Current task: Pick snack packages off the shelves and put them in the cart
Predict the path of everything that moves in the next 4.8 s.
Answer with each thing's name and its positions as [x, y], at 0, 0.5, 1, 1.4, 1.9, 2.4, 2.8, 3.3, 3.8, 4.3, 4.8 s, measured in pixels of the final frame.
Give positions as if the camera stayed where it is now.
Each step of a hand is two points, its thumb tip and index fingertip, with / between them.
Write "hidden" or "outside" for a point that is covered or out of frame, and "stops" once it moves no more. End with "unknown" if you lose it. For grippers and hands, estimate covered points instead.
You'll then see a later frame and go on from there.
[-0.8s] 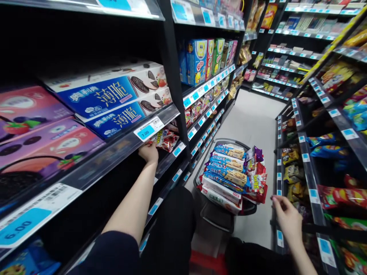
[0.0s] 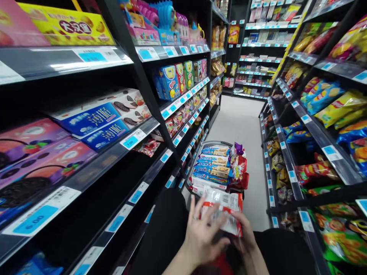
red and white cola candy bag: [221, 210] [222, 215] [218, 212] [218, 213] [216, 216] [220, 219] [219, 221] [220, 214] [218, 211] [220, 212] [222, 213]
left hand: [223, 238]/[226, 218] [213, 218]/[212, 202] [209, 207]/[209, 201] [209, 207]/[209, 207] [209, 207]/[205, 203] [208, 207]/[210, 214] [208, 213]/[207, 221] [205, 205]/[208, 197] [206, 204]/[205, 204] [203, 206]/[207, 205] [211, 211]/[211, 201]
right hand: [230, 211]/[224, 205] [231, 219]/[228, 202] [227, 214]/[227, 204] [230, 208]/[229, 213] [229, 208]/[232, 208] [231, 211]/[231, 207] [230, 216]/[231, 216] [234, 213]/[236, 212] [230, 209]/[229, 208] [234, 216]/[233, 212] [235, 212]/[238, 198]

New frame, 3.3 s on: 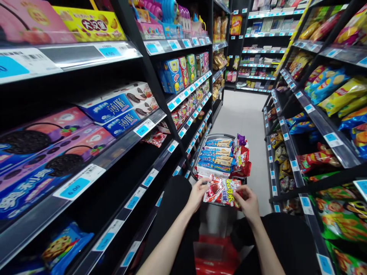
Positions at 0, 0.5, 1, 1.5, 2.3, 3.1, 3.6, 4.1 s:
red and white cola candy bag: [222, 191] [220, 190] [222, 190] [224, 191] [228, 195] [226, 192] [237, 180] [239, 158]
left hand: [209, 185]/[212, 180] [209, 185]/[209, 186] [207, 186]/[210, 186] [214, 190]/[214, 183] [218, 196]/[218, 195] [212, 190]/[213, 190] [218, 191]/[219, 187] [218, 195]/[221, 192]
right hand: [235, 192]/[237, 192] [232, 189]/[230, 190] [235, 195]/[234, 192] [236, 191]/[239, 181] [242, 191]/[241, 188] [241, 193]/[240, 192] [239, 177]/[245, 170] [241, 157]/[247, 151]

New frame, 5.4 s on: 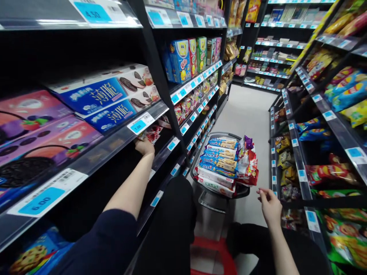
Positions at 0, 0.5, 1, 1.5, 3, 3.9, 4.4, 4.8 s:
red and white cola candy bag: hidden [167, 178] [230, 205] [229, 203] [229, 206] [230, 201] [230, 196] [229, 206]
right hand: [261, 191]/[259, 190] [231, 201]/[225, 194] [242, 208]/[237, 188] [239, 209]/[237, 195] [245, 203]/[241, 200] [243, 200]/[245, 209] [244, 200]/[242, 205] [244, 202]/[240, 201]

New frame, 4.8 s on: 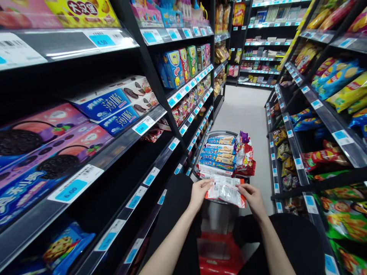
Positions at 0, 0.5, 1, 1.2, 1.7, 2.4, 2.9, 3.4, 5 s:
red and white cola candy bag: [226, 191] [223, 187] [225, 186] [225, 185] [224, 184] [228, 184] [231, 189] [245, 148] [247, 148]
left hand: [214, 184]/[213, 181] [211, 182]/[208, 173] [213, 183]/[212, 184] [211, 183]/[211, 185] [212, 183]/[208, 179] [213, 184]/[213, 185] [211, 188]/[214, 189] [212, 181]/[214, 179] [210, 182]/[215, 181]
right hand: [239, 187]/[237, 188] [238, 185]/[244, 183] [238, 185]/[239, 183] [240, 186]/[240, 185] [241, 188]/[240, 181] [241, 188]/[242, 187] [242, 191]/[243, 190] [239, 145]/[244, 142] [238, 142]/[249, 138]

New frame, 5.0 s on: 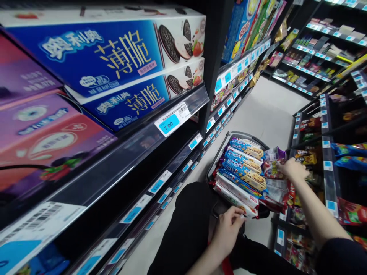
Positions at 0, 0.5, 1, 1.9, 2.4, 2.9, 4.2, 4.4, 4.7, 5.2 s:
red and white cola candy bag: [275, 168] [268, 172] stops
red and white cola candy bag: hidden hidden [185, 113] [253, 221] [267, 253] [257, 245] [261, 260] [270, 257] [268, 260] [257, 247]
left hand: [241, 217]/[245, 215] [175, 143]/[169, 137] [179, 123]/[178, 116] [246, 226]/[235, 206] [263, 262]/[253, 219] [249, 239]/[247, 236] [249, 247]/[245, 238] [257, 260]/[250, 240] [257, 250]/[246, 241] [240, 232]/[240, 224]

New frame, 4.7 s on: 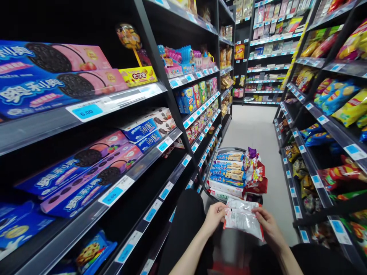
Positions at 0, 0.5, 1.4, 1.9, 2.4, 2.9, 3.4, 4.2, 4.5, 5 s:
red and white cola candy bag: [244, 218] [235, 213] [239, 213] [238, 212] [237, 209] [240, 207] [239, 206] [241, 214] [241, 212] [243, 211]
left hand: [229, 209]/[227, 211] [223, 206]/[223, 203] [226, 206]/[222, 213] [227, 206]/[226, 205] [226, 204]/[225, 204] [225, 206]/[226, 208] [223, 208]/[227, 207] [228, 208]/[225, 201] [228, 210]/[231, 204] [230, 208]/[227, 217]
right hand: [254, 213]/[251, 212] [249, 211]/[243, 210] [249, 212]/[250, 221] [252, 212]/[249, 211] [250, 210]/[250, 206] [252, 212]/[252, 211] [255, 214]/[254, 211] [253, 209]/[256, 208] [258, 215]/[253, 209] [255, 214]/[255, 220]

